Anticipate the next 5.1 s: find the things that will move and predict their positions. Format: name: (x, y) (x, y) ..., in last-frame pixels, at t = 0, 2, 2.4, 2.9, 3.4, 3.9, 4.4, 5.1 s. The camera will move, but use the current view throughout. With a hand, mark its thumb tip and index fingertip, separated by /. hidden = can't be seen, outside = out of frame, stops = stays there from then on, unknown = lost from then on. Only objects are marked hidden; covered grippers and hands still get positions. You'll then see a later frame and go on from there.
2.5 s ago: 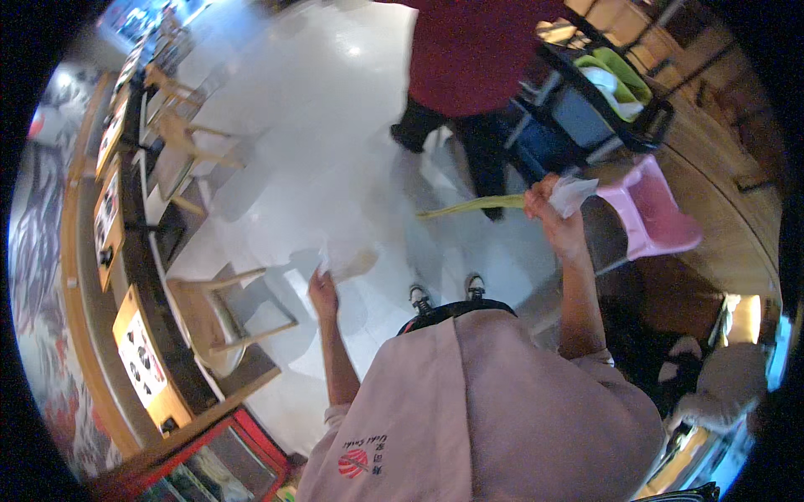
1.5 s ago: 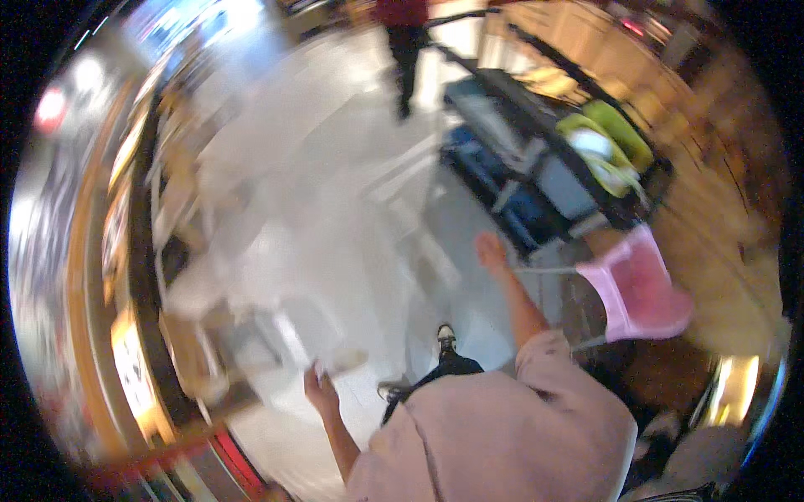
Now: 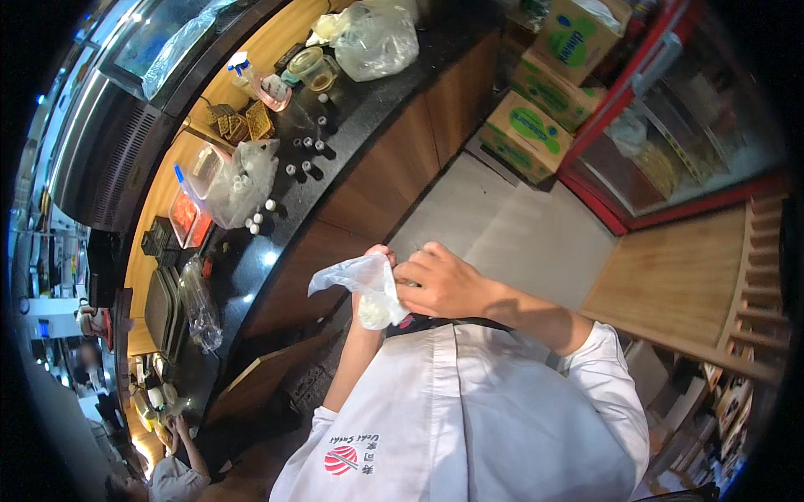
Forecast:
small clear plastic bag with pale contents: (367, 286) (446, 168) (473, 164) (474, 156) (475, 173) (488, 151) (515, 146) (581, 97)
red-framed glass fridge door: (672, 132) (674, 123) (718, 214) (722, 244) stops
full piping bag of green wasabi: hidden hidden (711, 144) (711, 144) (713, 147) (715, 150) (717, 153) (636, 30)
left hand: (371, 256)/(382, 250) (445, 152)/(442, 149) (467, 151)/(467, 151) (464, 145)/(464, 144) (480, 154)/(474, 158) (493, 143)/(485, 145) (514, 136)/(508, 136) (567, 85)/(566, 65)
right hand: (406, 301)/(400, 290) (639, 75)/(641, 78) (701, 164)/(704, 163) (653, 167)/(652, 171) (701, 167)/(710, 168) (702, 162)/(711, 166) (690, 171)/(695, 186) (618, 74)/(623, 63)

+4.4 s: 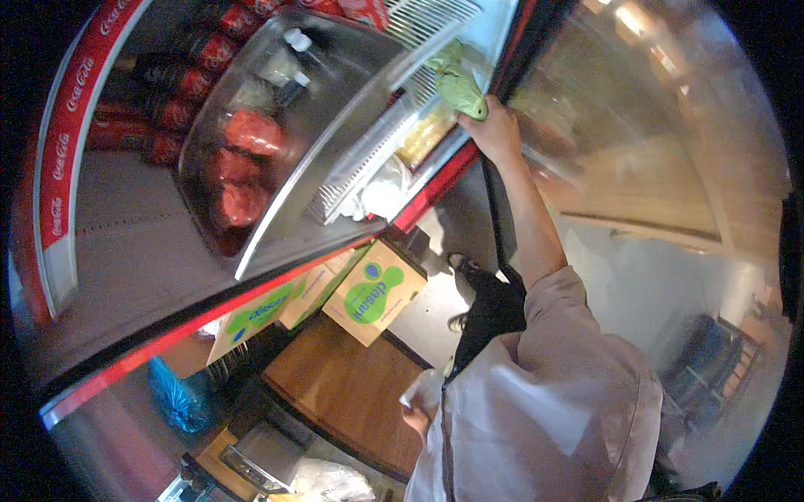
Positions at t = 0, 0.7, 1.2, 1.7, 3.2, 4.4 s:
small clear plastic bag with pale contents: (421, 390) (391, 408) (402, 474) (400, 484) (469, 489) outside
full piping bag of green wasabi: (457, 85) (311, 480) outside outside outside outside
left hand: (411, 395)/(409, 393) (377, 417)/(343, 410) (398, 482)/(362, 466) (403, 501)/(384, 493) (479, 501)/(471, 497) outside
right hand: (456, 115)/(479, 101) (357, 403)/(324, 382) (389, 484)/(359, 477) (353, 389)/(344, 369) (359, 298)/(365, 293) (348, 497)/(343, 497)

